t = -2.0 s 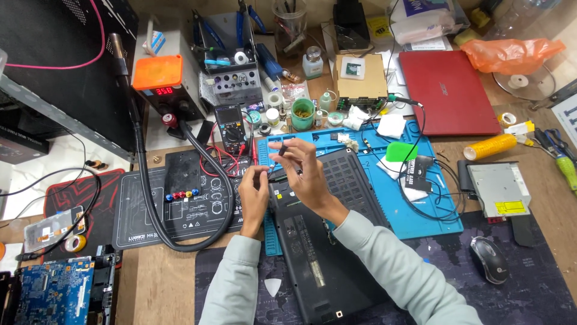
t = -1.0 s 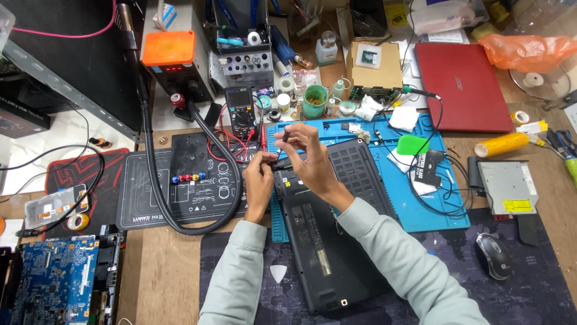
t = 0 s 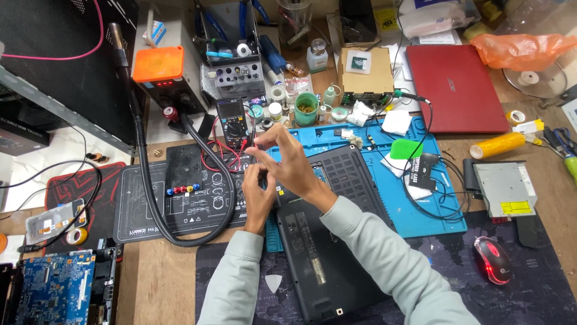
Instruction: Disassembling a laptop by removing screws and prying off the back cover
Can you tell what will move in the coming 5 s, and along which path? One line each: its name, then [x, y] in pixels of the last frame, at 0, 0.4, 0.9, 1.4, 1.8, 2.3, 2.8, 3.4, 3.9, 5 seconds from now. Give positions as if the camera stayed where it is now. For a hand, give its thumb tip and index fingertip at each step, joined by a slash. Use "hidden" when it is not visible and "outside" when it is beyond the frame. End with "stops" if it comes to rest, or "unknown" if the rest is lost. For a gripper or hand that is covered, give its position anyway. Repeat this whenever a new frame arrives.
right hand: [250, 150]/[257, 141] [260, 143]/[264, 136] [254, 147]/[254, 135] [257, 149]/[257, 139] [256, 147]/[265, 137] [255, 143]/[256, 133] [261, 143]/[260, 134] [261, 144]/[261, 135] [263, 144]/[263, 134] [254, 151]/[257, 135]

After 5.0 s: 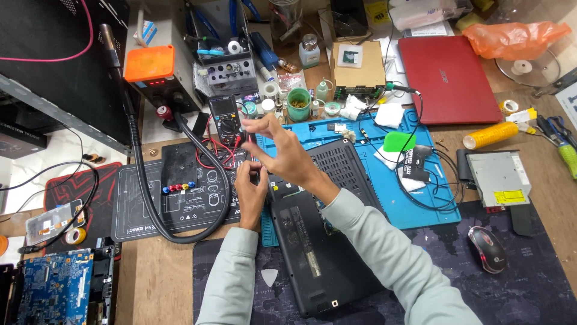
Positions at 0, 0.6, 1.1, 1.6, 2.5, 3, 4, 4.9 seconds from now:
small dark precision screwdriver: [249, 141] [253, 143] [251, 143] [250, 145] [260, 139] [294, 152] [330, 157] [332, 155]
left hand: [264, 168]/[262, 168] [266, 168]/[260, 164] [267, 171]/[259, 163] [267, 172]/[262, 166] [263, 165]/[261, 165] [260, 163]/[261, 168] [265, 154]/[266, 161] [266, 134]/[272, 130]
right hand: [245, 145]/[247, 129] [249, 146]/[253, 134] [250, 147]/[251, 135] [251, 146]/[246, 134] [262, 142]/[259, 122] [299, 159]/[281, 146] [334, 165]/[319, 156] [334, 163]/[320, 154]

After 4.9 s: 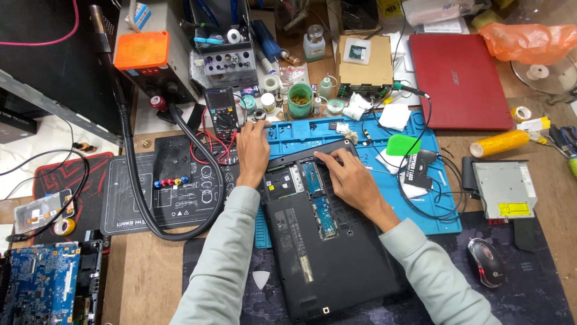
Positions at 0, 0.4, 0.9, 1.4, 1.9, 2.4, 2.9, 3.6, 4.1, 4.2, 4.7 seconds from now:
small dark precision screwdriver: [330, 158] [329, 159] [329, 158] [329, 159] [328, 159] [329, 158] [324, 161] [386, 120] [383, 115] [380, 116] [377, 114]
left hand: [263, 131]/[269, 127] [260, 137]/[273, 128] [258, 145]/[271, 137] [259, 145]/[272, 138] [257, 146]/[265, 128] [255, 145]/[263, 128] [259, 150]/[268, 138] [306, 152]/[312, 145] [342, 150]/[346, 136] [343, 150]/[347, 139] [344, 150]/[349, 139]
right hand: [332, 166]/[318, 156] [331, 166]/[318, 156] [331, 166]/[317, 156] [330, 165]/[317, 156] [330, 165]/[316, 156] [330, 166]/[317, 156] [331, 164]/[322, 154] [373, 122]/[402, 105] [379, 115]/[399, 103] [377, 114]/[396, 102] [370, 115]/[390, 105]

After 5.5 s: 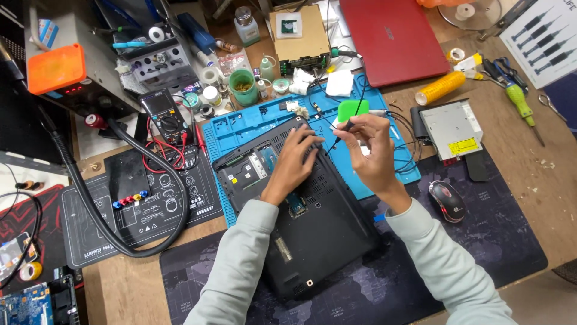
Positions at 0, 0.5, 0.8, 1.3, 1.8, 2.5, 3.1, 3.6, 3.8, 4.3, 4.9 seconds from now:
small dark precision screwdriver: [343, 131] [357, 141] [375, 167] [373, 177] [366, 178] [368, 175] [368, 175] [366, 181] [368, 176] stops
left hand: [317, 151]/[324, 140] [321, 156]/[329, 150] [339, 176]/[344, 170] [344, 189]/[347, 182] [350, 190]/[347, 187] stops
right hand: [343, 131]/[355, 117] [356, 140]/[371, 123] [377, 165]/[394, 152] [373, 173]/[389, 166] [364, 177]/[378, 170] [374, 175]/[383, 169] [371, 175]/[379, 171] [366, 186]/[373, 182] [360, 184]/[371, 177] [367, 183]/[377, 179] [360, 183]/[374, 172]

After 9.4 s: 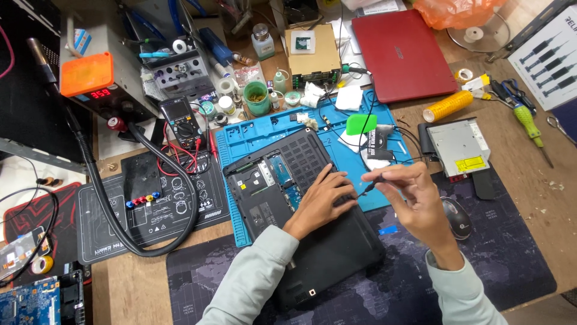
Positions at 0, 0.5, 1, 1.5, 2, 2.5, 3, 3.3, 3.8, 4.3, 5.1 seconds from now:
small dark precision screwdriver: [371, 185] [370, 186] [370, 189] [370, 186] [370, 188] [372, 185] [364, 185] [364, 184] [367, 188] [366, 187] [383, 181]
right hand: [376, 189]/[383, 179] [370, 191]/[378, 183] [371, 193]/[386, 184] [372, 190]/[380, 180] [372, 194]/[382, 182] [366, 195]/[377, 182] [366, 188]/[371, 176] [365, 188]/[369, 176] [372, 192]/[377, 182] [369, 192]/[376, 177] [387, 183]/[408, 166]

